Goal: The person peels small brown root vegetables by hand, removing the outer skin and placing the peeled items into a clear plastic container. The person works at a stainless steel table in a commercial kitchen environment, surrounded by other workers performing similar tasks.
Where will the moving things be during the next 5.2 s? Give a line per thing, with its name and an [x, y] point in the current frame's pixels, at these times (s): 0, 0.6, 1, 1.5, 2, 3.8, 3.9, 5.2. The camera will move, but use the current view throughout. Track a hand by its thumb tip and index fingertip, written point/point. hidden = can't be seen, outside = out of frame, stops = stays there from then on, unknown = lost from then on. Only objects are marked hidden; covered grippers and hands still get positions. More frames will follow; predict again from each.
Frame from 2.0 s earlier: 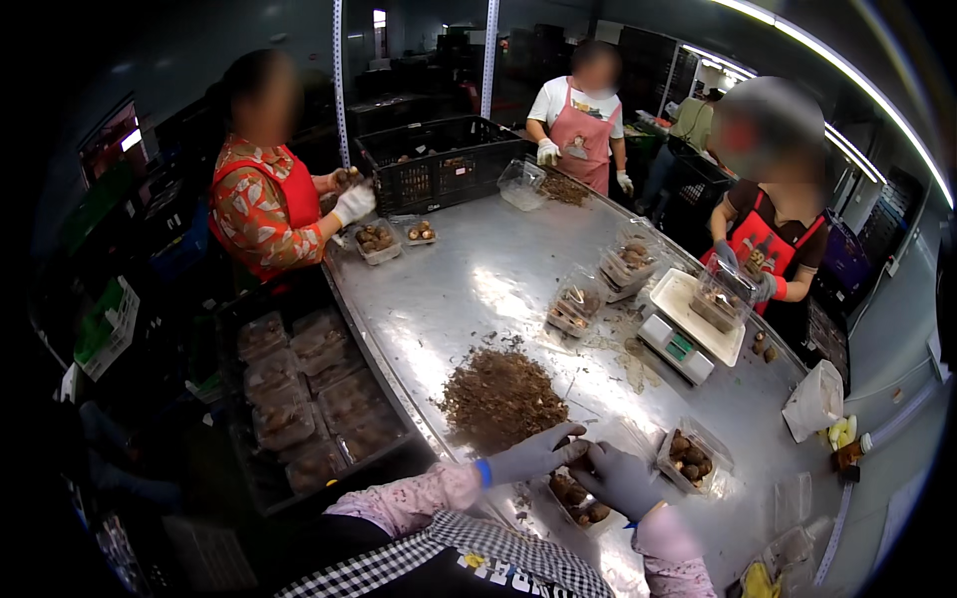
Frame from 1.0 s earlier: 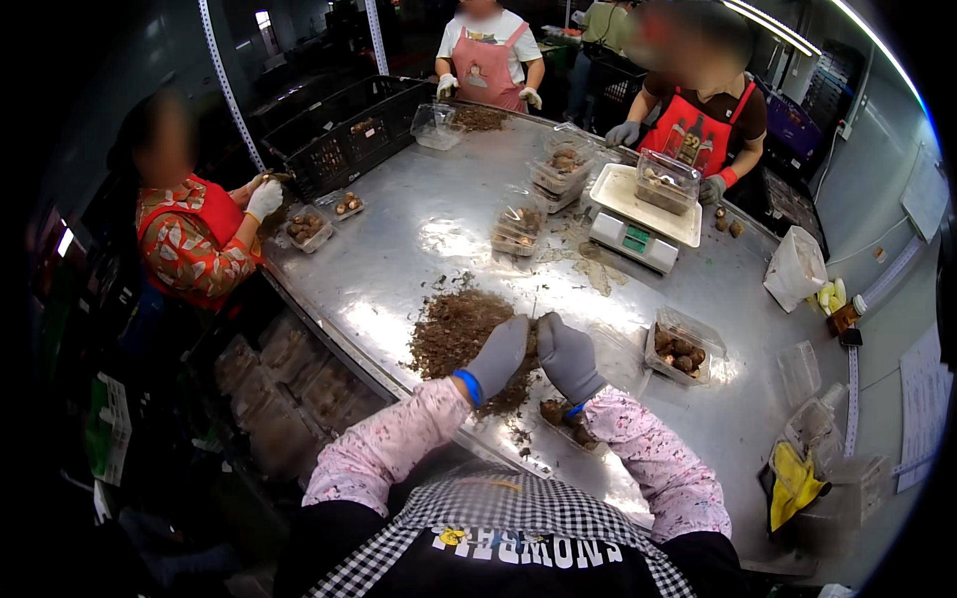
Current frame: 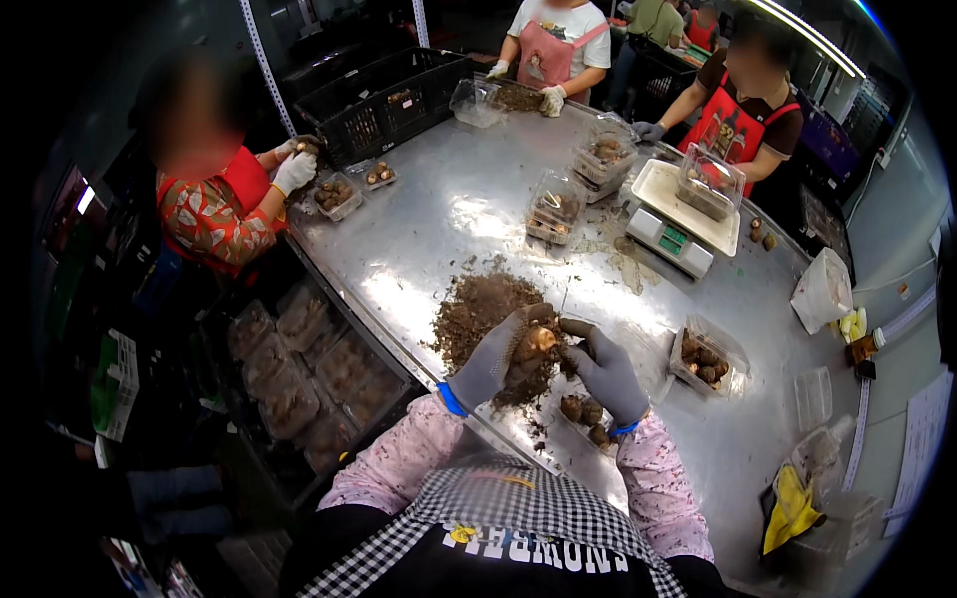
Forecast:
small brown taro root: [538, 341] [540, 355] [560, 340] stops
left hand: [516, 309]/[551, 314] [539, 325]/[543, 321] [544, 327]/[551, 312] [558, 334]/[562, 309] [553, 340]/[561, 307] [544, 353]/[556, 322] [545, 354]/[555, 323] [531, 334]/[552, 320]
right hand: [568, 355]/[565, 329] [542, 372]/[548, 335] [566, 350]/[559, 332] [569, 340]/[569, 324] [565, 353]/[575, 324] stops

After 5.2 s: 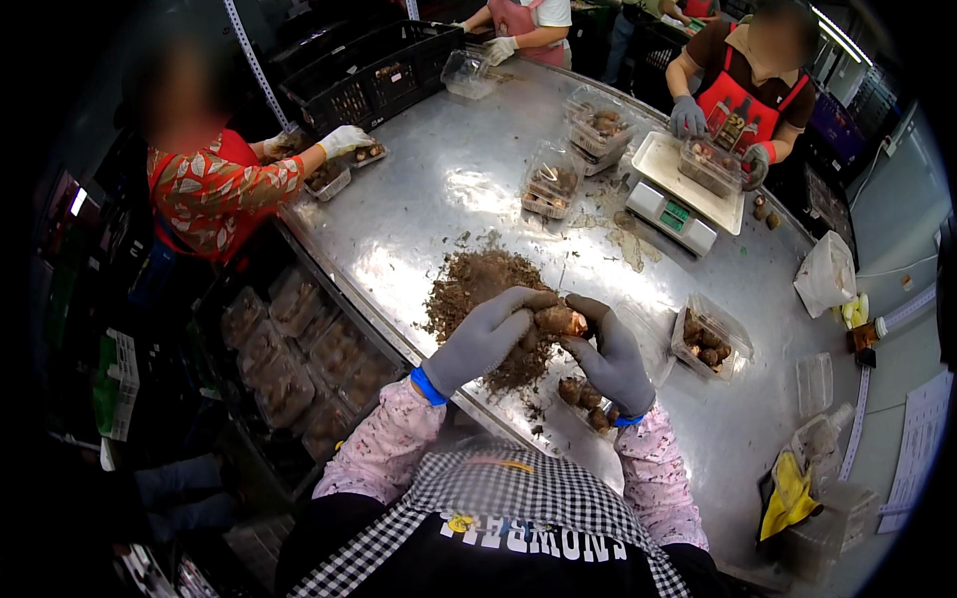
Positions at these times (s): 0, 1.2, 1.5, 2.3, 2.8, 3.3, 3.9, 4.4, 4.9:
small brown taro root: [559, 321] [562, 320] [563, 327] [561, 330] [565, 343] [563, 353] hidden hidden hidden
small brown taro root: hidden hidden hidden hidden hidden hidden [575, 389] [569, 384] [544, 368]
left hand: [528, 316]/[550, 301] [526, 312]/[530, 288] [540, 327]/[550, 304] [539, 323]/[551, 309] [542, 336]/[559, 318] [539, 335]/[551, 324] [527, 311]/[532, 299] [533, 327]/[538, 294] [549, 345]/[565, 344]
right hand: [568, 340]/[571, 306] [573, 335]/[575, 305] [572, 342]/[574, 308] [581, 328]/[566, 329] [587, 331]/[558, 331] [588, 351]/[566, 350] [686, 370]/[690, 370] [571, 392]/[573, 379] [546, 371]/[551, 353]

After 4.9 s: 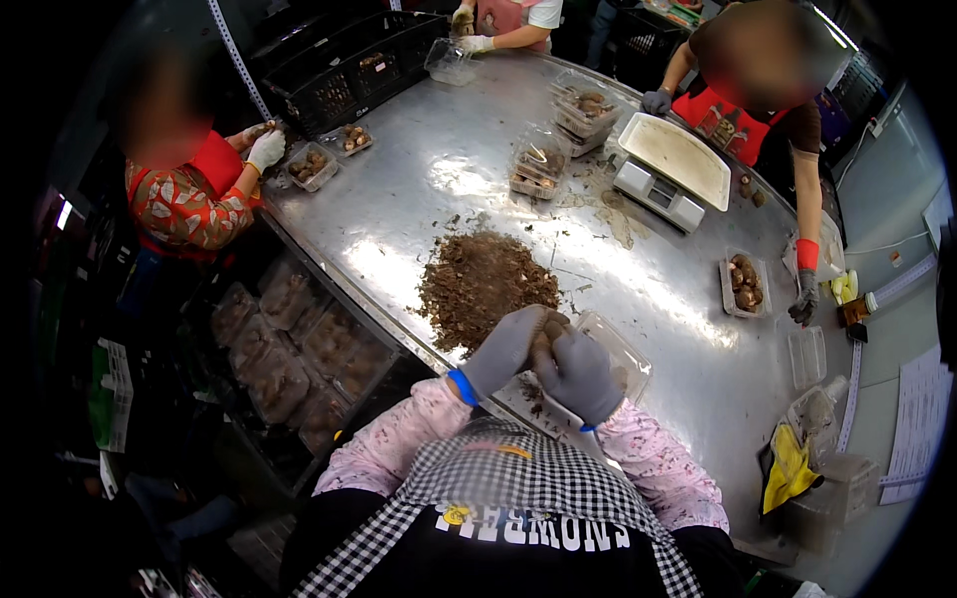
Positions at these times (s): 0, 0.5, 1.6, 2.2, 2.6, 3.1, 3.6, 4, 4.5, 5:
small brown taro root: [543, 344] [531, 321] [510, 299] [521, 304] [507, 302] [501, 291] [504, 294] [485, 292] [537, 310] hidden
clear plastic clamshell container: [598, 374] [598, 374] [598, 374] [598, 374] [598, 374] [598, 374] [598, 374] [598, 374] [598, 374] [622, 357]
left hand: [545, 322]/[561, 321] [528, 309]/[537, 301] [492, 282]/[518, 299] [502, 294]/[529, 290] [493, 279]/[519, 281] [488, 284]/[517, 280] [488, 279]/[524, 278] [476, 282]/[500, 275] [545, 313]/[549, 307] [578, 377]/[574, 365]
right hand: [544, 348]/[548, 330] [542, 311]/[540, 305] [535, 312]/[539, 308] [524, 318]/[528, 311] [535, 305]/[539, 305] [535, 308]/[545, 310] [533, 300]/[545, 303] [520, 328]/[535, 320] [608, 363]/[608, 354] [585, 362]/[594, 342]

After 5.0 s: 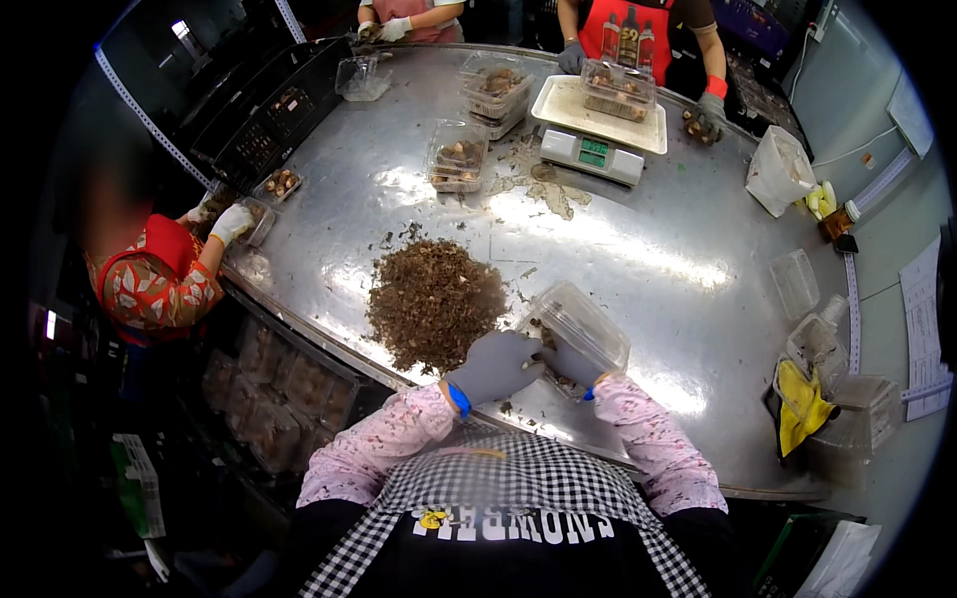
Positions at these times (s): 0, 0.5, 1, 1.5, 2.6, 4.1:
large oblong taro root: hidden hidden [605, 265] [676, 272] [639, 334] [536, 390]
small round taro root: hidden hidden hidden [694, 249] [643, 312] [626, 277]
dark brown taro root: hidden hidden [593, 290] [655, 271] [625, 339] hidden
clear plastic clamshell container: [574, 339] [585, 330] [569, 328] [517, 280] [641, 271] [634, 282]
left hand: [538, 367]/[534, 355] [547, 379]/[549, 367] [530, 337]/[535, 330] [484, 300]/[498, 296] [631, 276]/[621, 268] [529, 368]/[543, 380]
right hand: [546, 349]/[552, 326] [578, 382]/[566, 365] [613, 281]/[599, 251] [718, 264]/[692, 235] [644, 325]/[631, 310] [547, 387]/[542, 373]

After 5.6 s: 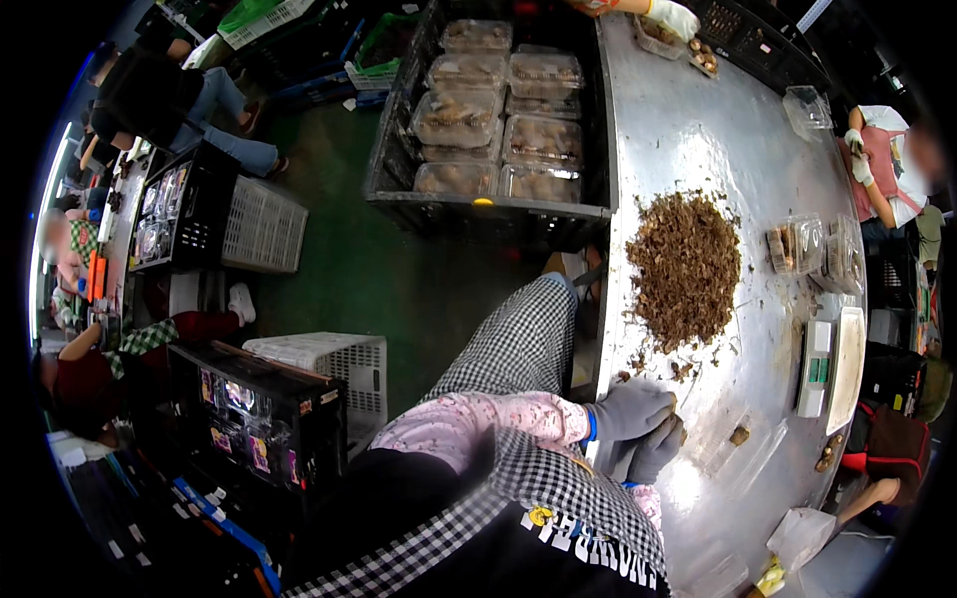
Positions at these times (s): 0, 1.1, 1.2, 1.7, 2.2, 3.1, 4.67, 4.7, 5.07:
small brown taro root: hidden [703, 401] [710, 403] [718, 392] [705, 408] [732, 381] [750, 479] stops
large oblong taro root: hidden [680, 419] [681, 422] [682, 418] [682, 418] [682, 418] [674, 382] [677, 380] [700, 394]
dark brown taro root: hidden [690, 425] [693, 422] [709, 406] [697, 416] [704, 396] [674, 432] [676, 432] hidden
left hand: [664, 414]/[668, 406] [708, 374]/[706, 384] [714, 378]/[712, 384] [717, 365]/[713, 366] [716, 383]/[711, 375] [718, 358]/[722, 358] [675, 394]/[679, 381] [682, 392]/[682, 379] [714, 397]/[710, 391]
right hand: [670, 418]/[662, 415] [705, 420]/[703, 409] [699, 420]/[697, 416] [698, 404]/[712, 388] [686, 408]/[704, 390] [730, 378]/[707, 383] [700, 427]/[694, 426] [700, 424]/[694, 423] [710, 414]/[727, 389]

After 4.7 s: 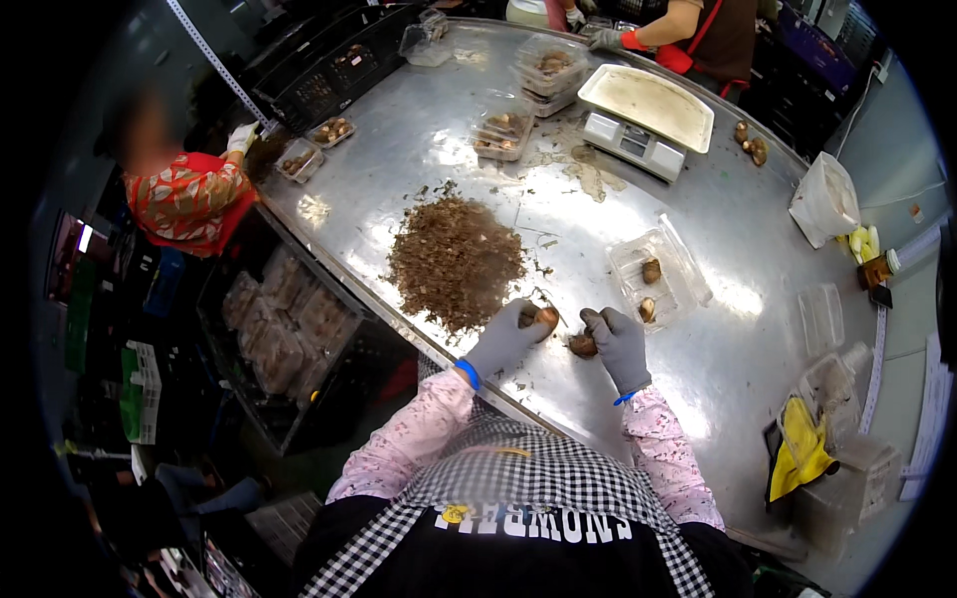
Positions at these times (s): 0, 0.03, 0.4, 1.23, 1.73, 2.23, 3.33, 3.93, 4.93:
large oblong taro root: [544, 318] [541, 316] [531, 316] [518, 288] [493, 267] [486, 277] [508, 296] [529, 290] [535, 297]
left hand: [545, 328]/[542, 315] [543, 321]/[540, 312] [529, 310]/[536, 303] [505, 266]/[520, 265] [474, 259]/[496, 253] [466, 260]/[502, 267] [483, 269]/[487, 262] [512, 292]/[513, 260] [513, 306]/[527, 272]
right hand: [590, 317]/[592, 319] [585, 317]/[587, 319] [536, 323]/[530, 291] [526, 267]/[528, 270] [517, 264]/[507, 269] [520, 301]/[523, 293] [506, 318]/[502, 275] [533, 309]/[530, 275] [537, 318]/[541, 273]

